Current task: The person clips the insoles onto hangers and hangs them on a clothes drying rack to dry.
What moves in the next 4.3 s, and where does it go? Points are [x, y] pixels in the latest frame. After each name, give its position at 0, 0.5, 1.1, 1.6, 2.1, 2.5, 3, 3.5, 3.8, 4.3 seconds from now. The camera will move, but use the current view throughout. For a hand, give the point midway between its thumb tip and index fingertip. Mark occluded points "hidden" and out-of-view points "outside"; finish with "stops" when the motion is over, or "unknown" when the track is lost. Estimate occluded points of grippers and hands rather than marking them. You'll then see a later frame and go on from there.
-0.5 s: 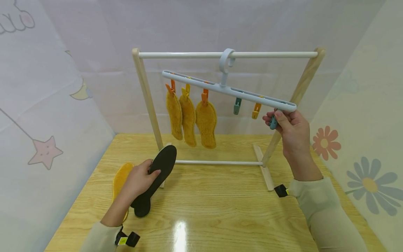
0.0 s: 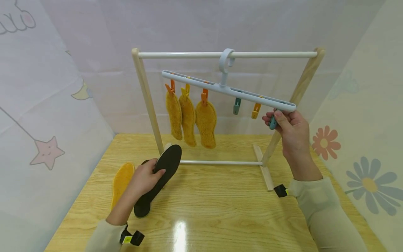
black insole: [161, 174] [164, 175] [167, 175] [171, 174] [173, 174] [175, 173] [178, 173] [181, 173] [183, 173] [188, 173]
left hand: [166, 171] [168, 172] [173, 172] [176, 171] [177, 171] [180, 171] [183, 171] [186, 170] [189, 170] [195, 169]

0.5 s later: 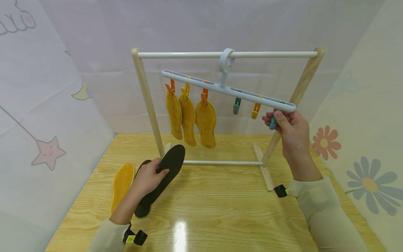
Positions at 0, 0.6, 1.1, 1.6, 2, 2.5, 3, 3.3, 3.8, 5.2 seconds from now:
black insole: [164, 174] [167, 175] [171, 174] [174, 173] [175, 173] [179, 173] [181, 172] [183, 173] [188, 173] [196, 174]
left hand: [169, 172] [173, 172] [176, 171] [178, 171] [180, 171] [183, 171] [186, 170] [189, 170] [195, 169] [202, 169]

